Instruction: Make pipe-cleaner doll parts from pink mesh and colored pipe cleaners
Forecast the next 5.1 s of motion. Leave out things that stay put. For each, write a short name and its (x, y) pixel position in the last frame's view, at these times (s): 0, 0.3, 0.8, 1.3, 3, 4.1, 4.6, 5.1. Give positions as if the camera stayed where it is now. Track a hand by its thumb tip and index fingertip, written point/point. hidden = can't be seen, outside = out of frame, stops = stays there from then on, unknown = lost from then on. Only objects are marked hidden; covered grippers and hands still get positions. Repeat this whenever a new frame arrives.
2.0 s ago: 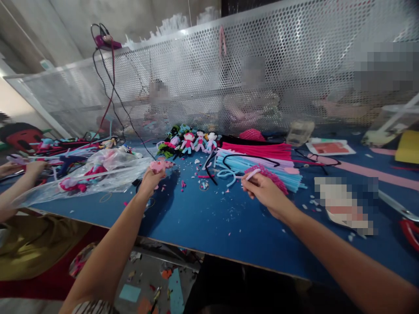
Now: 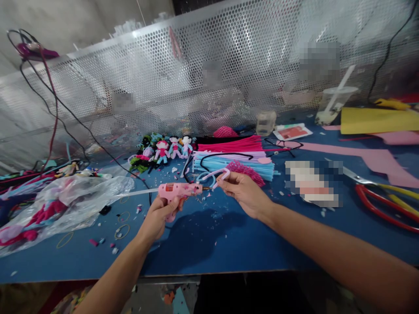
pink hot glue gun: (175, 192) (175, 192) (175, 192) (175, 191) (174, 193) (130, 184) (127, 189) (127, 189)
left hand: (180, 197)/(182, 207) (180, 197)/(181, 206) (179, 197)/(180, 207) (178, 197)/(180, 209) (179, 200)/(179, 211) (139, 186)/(134, 189) (142, 210)/(141, 201) (207, 185)/(208, 185)

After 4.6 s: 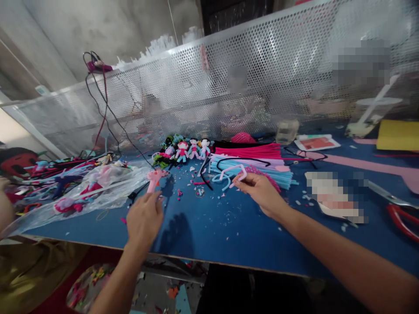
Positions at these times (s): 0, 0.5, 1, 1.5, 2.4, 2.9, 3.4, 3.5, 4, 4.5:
lilac pipe-cleaner square: (238, 174) (231, 177) (227, 179) (228, 180) (223, 179) (224, 182) (222, 178) stops
left hand: (166, 196)/(165, 189) (224, 182)/(225, 183) (224, 186)/(223, 183) (226, 188)/(225, 185) (229, 188)/(226, 189) (228, 192)/(224, 188) (226, 185)/(220, 186) stops
right hand: (233, 181)/(233, 182) (233, 185)/(234, 187) (231, 187)/(231, 187) (231, 187)/(232, 187) (233, 181)/(232, 183) (233, 186)/(231, 189) stops

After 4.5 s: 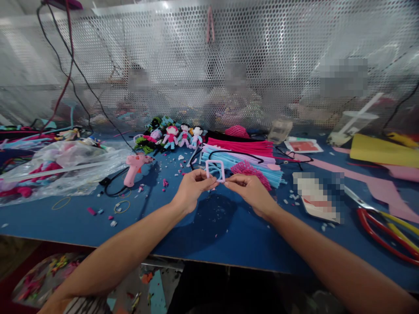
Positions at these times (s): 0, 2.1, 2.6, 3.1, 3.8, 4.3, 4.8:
lilac pipe-cleaner square: (215, 171) (222, 189) (215, 194) (223, 197) (222, 194) stops
right hand: (226, 183)/(222, 184) (230, 179)/(221, 174) (222, 188)/(217, 179) (227, 189)/(223, 192) (235, 186)/(227, 183) (233, 199)/(227, 199) (234, 197)/(227, 199)

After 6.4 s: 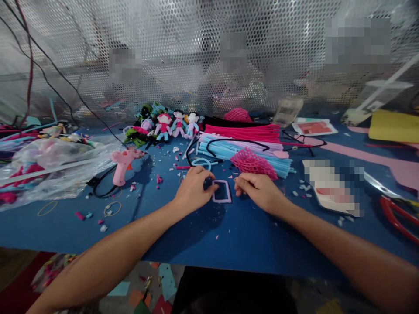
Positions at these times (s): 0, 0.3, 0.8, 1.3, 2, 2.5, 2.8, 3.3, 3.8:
lilac pipe-cleaner square: (222, 191) (217, 196) (218, 199) (224, 188) (220, 176) (220, 175) (218, 173) (222, 176) (224, 177)
left hand: (216, 185)/(216, 180) (212, 186)/(215, 185) (215, 187)/(214, 187) (221, 176)/(225, 179) (217, 172)/(218, 178) (218, 172)/(218, 179) (214, 169)/(216, 178) (224, 183)/(222, 180) (220, 181)/(219, 178)
right hand: (235, 179)/(237, 191) (233, 184)/(231, 188) (230, 189)/(225, 187) (230, 183)/(230, 186) (228, 188)/(228, 192) (230, 186)/(229, 191) (235, 174)/(229, 181) (239, 169)/(233, 175) (246, 165)/(249, 178)

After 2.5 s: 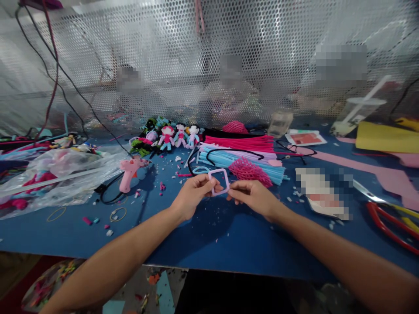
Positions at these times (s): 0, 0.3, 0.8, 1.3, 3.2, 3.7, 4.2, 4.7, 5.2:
lilac pipe-cleaner square: (219, 181) (217, 179) (220, 182) (223, 183) outside outside hidden hidden hidden
pink foam mesh: (251, 171) (251, 171) (251, 171) (251, 171) (251, 171) (244, 177) (246, 170) (241, 187) (240, 187)
left hand: (216, 179)/(217, 185) (214, 176)/(215, 184) (222, 189)/(221, 186) (219, 187)/(218, 184) unknown
right hand: (228, 192)/(228, 197) (232, 181)/(227, 187) (236, 176)/(231, 182) (242, 172)/(245, 185) (240, 179)/(238, 187) (248, 175)/(250, 171) (251, 164)/(251, 167) (239, 180)/(238, 170) (246, 177)/(244, 176)

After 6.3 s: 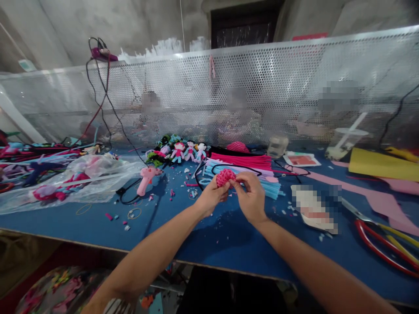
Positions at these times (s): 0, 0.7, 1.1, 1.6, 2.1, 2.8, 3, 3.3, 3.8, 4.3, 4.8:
pink foam mesh: (225, 178) (217, 176) (220, 181) (227, 185) (224, 175) (222, 175) (228, 176) (227, 178) (225, 180) (226, 179) (214, 176)
left hand: (233, 182)/(231, 180) (228, 180)/(224, 179) (230, 191)/(226, 183) (230, 197)/(232, 184) (221, 174)/(225, 171) (222, 178)/(220, 169) (226, 176)/(228, 171) (224, 177)/(227, 175) (225, 183)/(226, 177) (228, 179)/(229, 172) (213, 170)/(215, 176)
right hand: (235, 180)/(236, 182) (224, 196)/(214, 189) (231, 184)/(229, 172) (226, 185)/(223, 180) (230, 181)/(233, 177) (229, 184)/(229, 183) (229, 184)/(229, 183) (226, 185)/(230, 182) (226, 187)/(224, 176) (229, 185)/(225, 186) (229, 181)/(227, 180)

